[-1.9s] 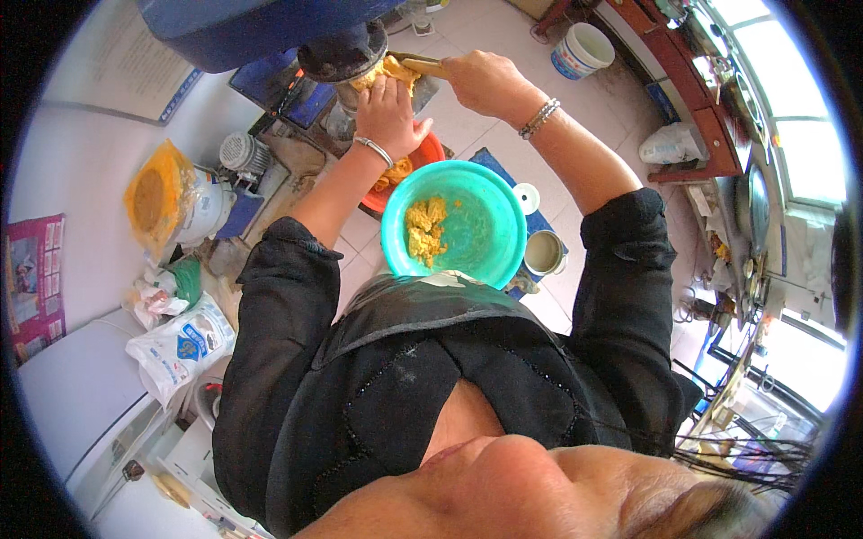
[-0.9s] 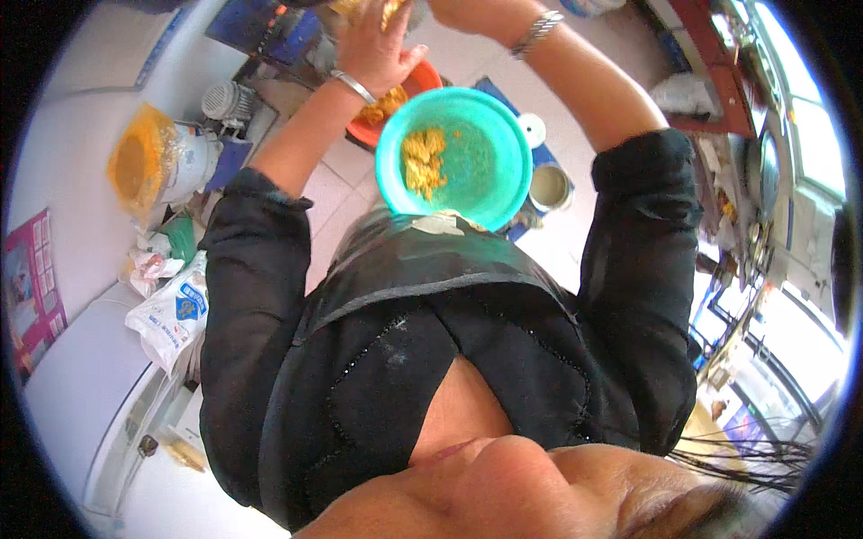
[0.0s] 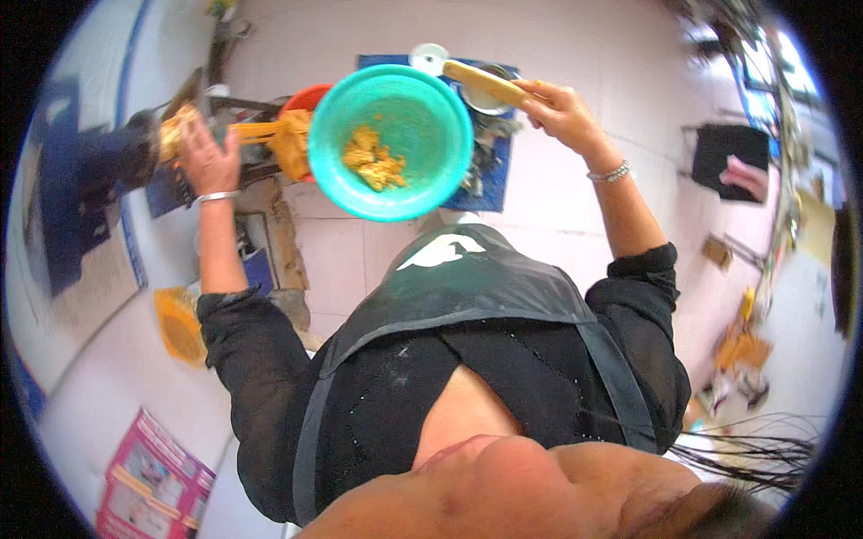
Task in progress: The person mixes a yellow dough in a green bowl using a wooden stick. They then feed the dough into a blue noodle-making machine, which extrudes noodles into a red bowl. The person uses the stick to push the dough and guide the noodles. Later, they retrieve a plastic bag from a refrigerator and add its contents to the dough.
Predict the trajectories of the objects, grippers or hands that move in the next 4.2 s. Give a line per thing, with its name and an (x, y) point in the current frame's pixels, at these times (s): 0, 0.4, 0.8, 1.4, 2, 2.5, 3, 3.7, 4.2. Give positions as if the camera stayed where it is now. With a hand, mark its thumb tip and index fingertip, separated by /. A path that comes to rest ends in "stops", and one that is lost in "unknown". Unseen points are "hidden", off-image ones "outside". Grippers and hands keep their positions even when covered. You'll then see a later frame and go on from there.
wooden stick: (488, 84) (595, 123) (657, 149) outside outside hidden outside outside outside
left hand: (231, 125)/(195, 113) (265, 118)/(272, 127) (318, 181)/(311, 181) (419, 169)/(421, 175) (423, 115)/(429, 118) (353, 31)/(354, 35) outside outside (223, 4)/(228, 4)
right hand: (520, 99)/(510, 85) (606, 160)/(592, 141) (668, 172)/(649, 154) (654, 8)/(656, 5) outside outside outside outside outside

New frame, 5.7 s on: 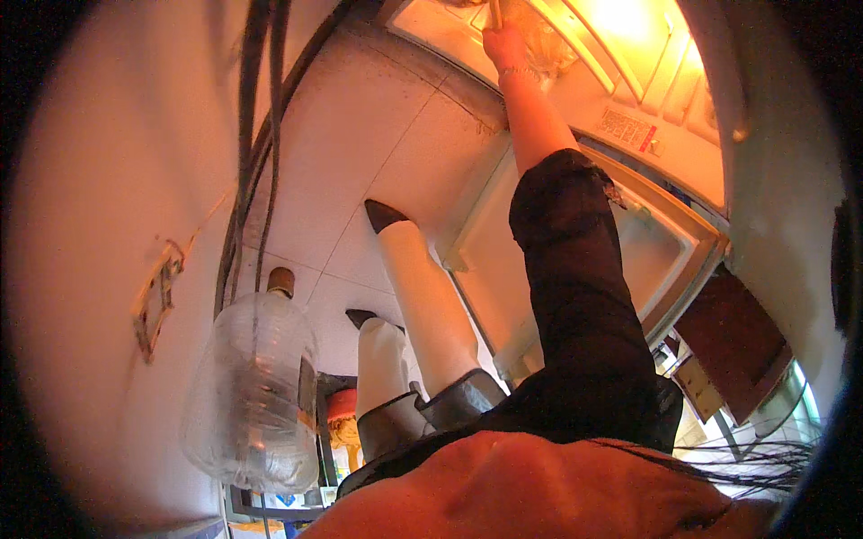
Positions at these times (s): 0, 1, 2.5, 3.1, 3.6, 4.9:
wooden stick: (495, 13) (391, 144) (606, 338) (552, 313) (394, 116) (325, 251)
clear plastic bag of brown food: hidden (349, 196) (364, 408) (385, 439) (387, 401) (369, 371)
large clear plastic bottle: (256, 388) (256, 388) (256, 388) (256, 388) (256, 388) (312, 326)
left hand: (362, 442)/(362, 441) (324, 445)/(324, 437) (349, 396)/(354, 386) (360, 436)/(368, 421) (370, 398)/(368, 381) (366, 361)/(362, 357)
right hand: (485, 28)/(493, 28) (369, 189)/(367, 178) (594, 365)/(592, 349) (561, 347)/(572, 312) (428, 135)/(429, 107) (362, 257)/(360, 247)

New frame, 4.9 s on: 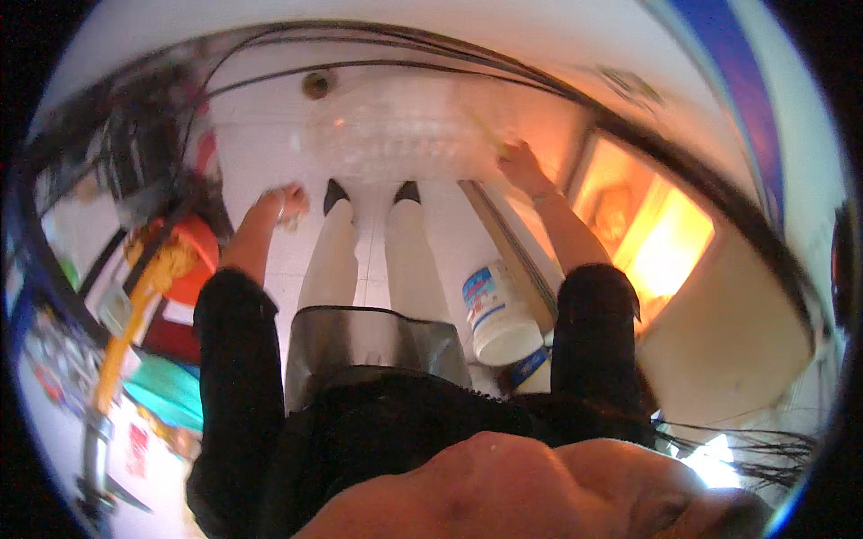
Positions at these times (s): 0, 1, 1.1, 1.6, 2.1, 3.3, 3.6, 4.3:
wooden stick: (485, 132) (601, 228) (617, 233) (555, 293) outside hidden hidden hidden
clear plastic bag of brown food: (290, 216) (331, 376) (336, 387) (322, 507) (304, 538) (254, 489) (239, 479) (230, 474)
beige lower refrigerator door: (515, 249) (608, 208) (614, 200) (629, 225) stops
large clear plastic bottle: (405, 131) (385, 108) stops
left hand: (306, 206)/(299, 199) (311, 374)/(337, 328) (312, 385)/(341, 344) (285, 520)/(283, 489) outside/(284, 529) (250, 494)/(244, 482) (234, 483)/(229, 472) (226, 477)/(221, 468)
right hand: (497, 164)/(499, 159) (618, 255)/(619, 249) (632, 246)/(637, 238) (528, 344)/(520, 325) outside (101, 477)/(90, 467) (100, 474)/(91, 464) (97, 467)/(87, 458)

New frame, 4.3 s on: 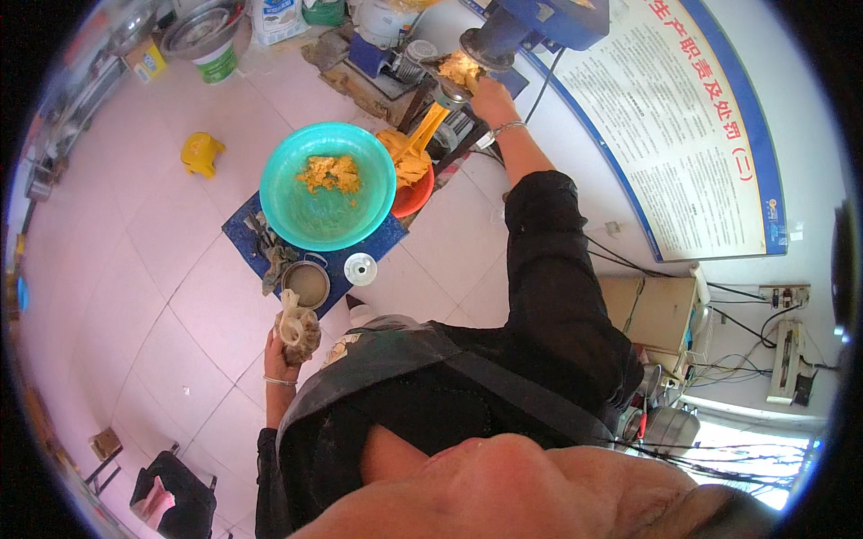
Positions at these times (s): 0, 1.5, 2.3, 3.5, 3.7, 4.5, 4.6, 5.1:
wooden stick: hidden (404, 127) (172, 252) (242, 145) (245, 154) (317, 163) (331, 155) (331, 131)
clear plastic bag of brown food: (298, 330) (255, 268) (190, 284) (219, 121) (228, 115) (307, 107) (310, 99) (324, 90)
left hand: (285, 327)/(289, 314) (235, 267)/(245, 249) (195, 258)/(206, 251) (234, 86)/(229, 96) (271, 60)/(252, 73) (347, 81)/(333, 111) (341, 82)/(330, 117) (351, 85)/(329, 122)
right hand: (482, 94)/(485, 90) (415, 169)/(415, 159) (184, 287)/(180, 278) (212, 140)/(235, 132) (219, 143)/(241, 134) (299, 136)/(315, 135) (307, 132)/(320, 130) (319, 104)/(322, 108)

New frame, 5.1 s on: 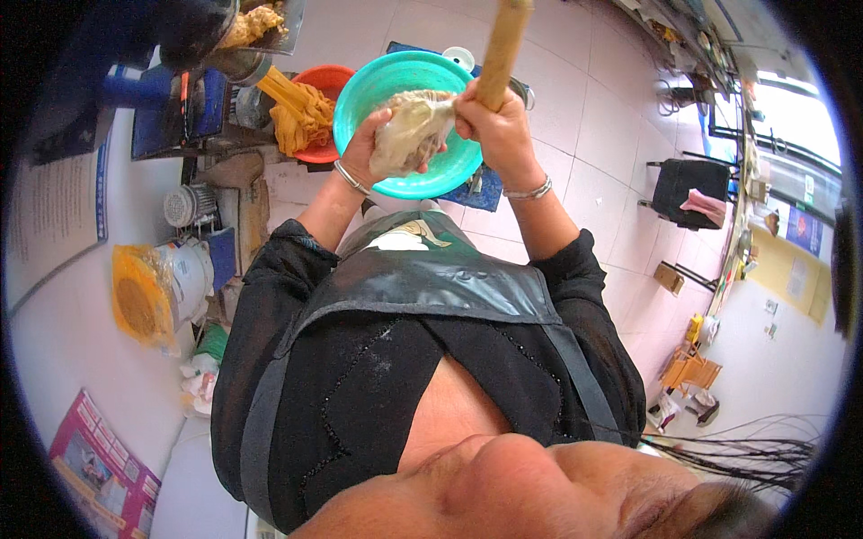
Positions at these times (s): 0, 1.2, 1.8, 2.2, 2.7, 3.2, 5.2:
wooden stick: (500, 57) (559, 65) (461, 109) (530, 105) (530, 104) (448, 136) (496, 165)
clear plastic bag of brown food: (413, 132) (487, 154) (457, 145) (443, 147) (434, 122) (454, 107) (428, 148)
left hand: (387, 105)/(436, 103) (475, 143)/(484, 148) (448, 111)/(459, 125) (415, 118)/(430, 123) (383, 84)/(403, 85) (413, 78)/(438, 80) (407, 134)/(416, 140)
right hand: (453, 108)/(456, 101) (527, 112)/(520, 111) (490, 138)/(491, 134) (502, 137)/(498, 130) (511, 127)/(508, 100) (485, 154)/(488, 145) (473, 167)/(472, 164)

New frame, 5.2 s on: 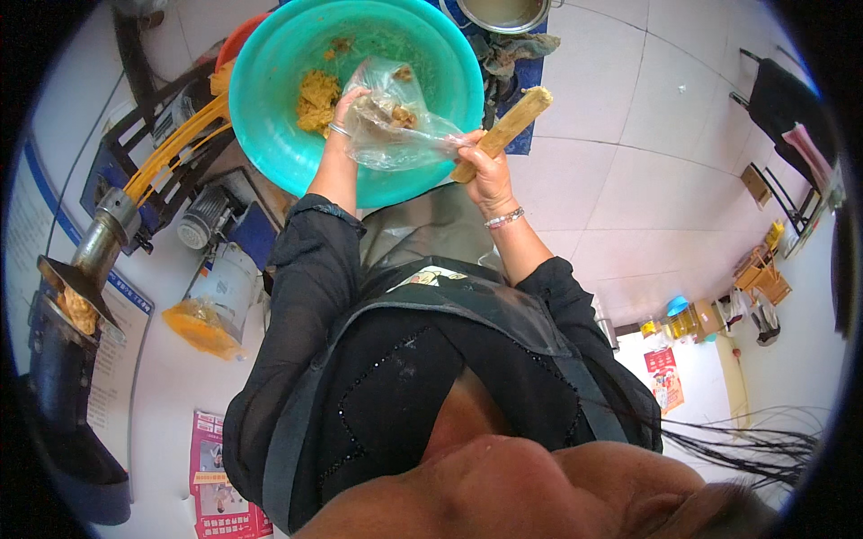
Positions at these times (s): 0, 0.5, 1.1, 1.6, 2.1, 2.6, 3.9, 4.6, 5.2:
wooden stick: (503, 133) (493, 105) (485, 79) (402, 209) (417, 170) (404, 251) (408, 227) (431, 192) (411, 195)
clear plastic bag of brown food: (392, 119) (389, 124) (397, 122) (397, 117) (392, 130) (413, 140) (408, 139) (414, 112) (411, 112)
left hand: (365, 90)/(382, 93) (365, 89)/(372, 82) (365, 91)/(372, 74) (333, 84)/(354, 75) (379, 122)/(365, 96) (395, 97)/(409, 107) (380, 92)/(406, 90) (370, 69)/(407, 71) (344, 60)/(413, 52)
right hand: (463, 147)/(461, 141) (442, 152)/(425, 132) (438, 112)/(423, 93) (434, 197)/(412, 187) (463, 171)/(459, 167) (453, 227)/(454, 224) (461, 236)/(426, 197) (487, 202)/(468, 163) (476, 211)/(456, 158)

